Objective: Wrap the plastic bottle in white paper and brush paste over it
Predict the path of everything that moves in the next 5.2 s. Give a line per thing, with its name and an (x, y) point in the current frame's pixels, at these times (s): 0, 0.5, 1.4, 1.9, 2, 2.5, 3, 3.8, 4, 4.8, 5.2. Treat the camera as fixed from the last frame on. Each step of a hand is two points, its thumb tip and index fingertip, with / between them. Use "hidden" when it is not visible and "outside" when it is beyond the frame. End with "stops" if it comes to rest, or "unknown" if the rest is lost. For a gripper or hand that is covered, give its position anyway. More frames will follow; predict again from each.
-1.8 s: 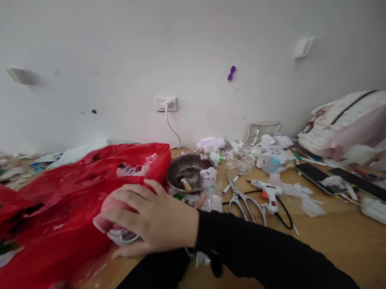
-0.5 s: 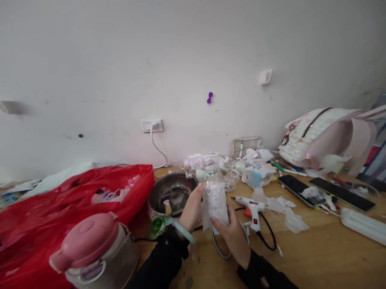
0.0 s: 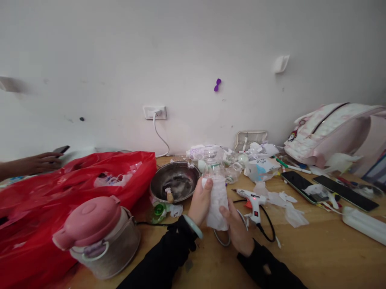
paper-wrapped clear plastic bottle: (216, 193) (228, 190) (199, 202) (206, 206) (206, 206) (207, 209) (216, 200) (213, 198) (213, 199) (210, 193) (214, 195)
right hand: (218, 206)/(216, 193) (220, 202)/(220, 191) (210, 217)/(211, 199) (213, 207)/(215, 205) (214, 206)/(216, 204) (212, 209)/(209, 202) (219, 202)/(218, 195) (211, 217)/(208, 205) (211, 212)/(210, 203) (219, 200)/(211, 204) (220, 200)/(213, 198)

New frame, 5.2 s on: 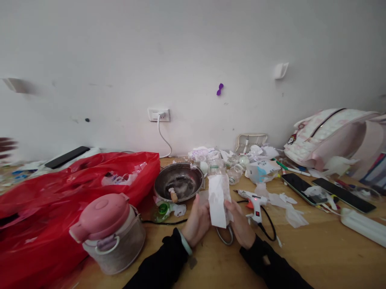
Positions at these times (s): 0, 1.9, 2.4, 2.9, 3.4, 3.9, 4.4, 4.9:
paper-wrapped clear plastic bottle: (218, 195) (214, 231) (214, 231) (214, 219) (213, 222) stops
wooden-handled paste brush: (173, 194) (184, 181) (179, 185) (196, 171) (235, 181) (224, 188) (222, 191) (243, 186)
left hand: (203, 196)/(223, 201) (212, 199)/(219, 198) (209, 197)/(213, 191) (210, 200)/(217, 198) (208, 202)/(224, 211) (207, 202)/(223, 208) (205, 199)/(218, 205) (203, 199)/(218, 207)
right hand: (224, 200)/(216, 198) (191, 181)/(188, 183) (188, 182)/(184, 184) (210, 166)/(204, 166) (251, 153)/(251, 150) (256, 153)/(253, 168) (233, 159)/(232, 173) (261, 156)/(258, 170)

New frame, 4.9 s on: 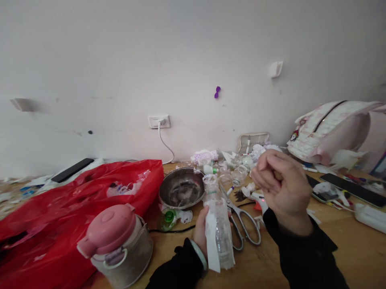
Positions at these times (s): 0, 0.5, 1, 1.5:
wooden-handled paste brush: (249, 189) (226, 208) (224, 210) (244, 198)
left hand: (209, 204)/(225, 211) (214, 205)/(232, 217) (213, 204)/(224, 207) (208, 202)/(223, 210)
right hand: (265, 156)/(263, 172) (247, 163)/(253, 184) (227, 166)/(228, 188) (253, 157)/(249, 181)

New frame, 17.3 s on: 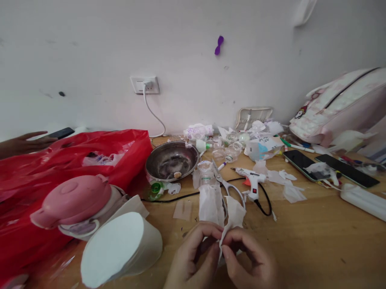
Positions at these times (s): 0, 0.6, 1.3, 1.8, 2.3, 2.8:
left hand: (220, 244)/(225, 242) (220, 247)/(226, 243) (221, 246)/(233, 240) (218, 245)/(231, 236) (216, 244)/(229, 236) (216, 243)/(225, 235)

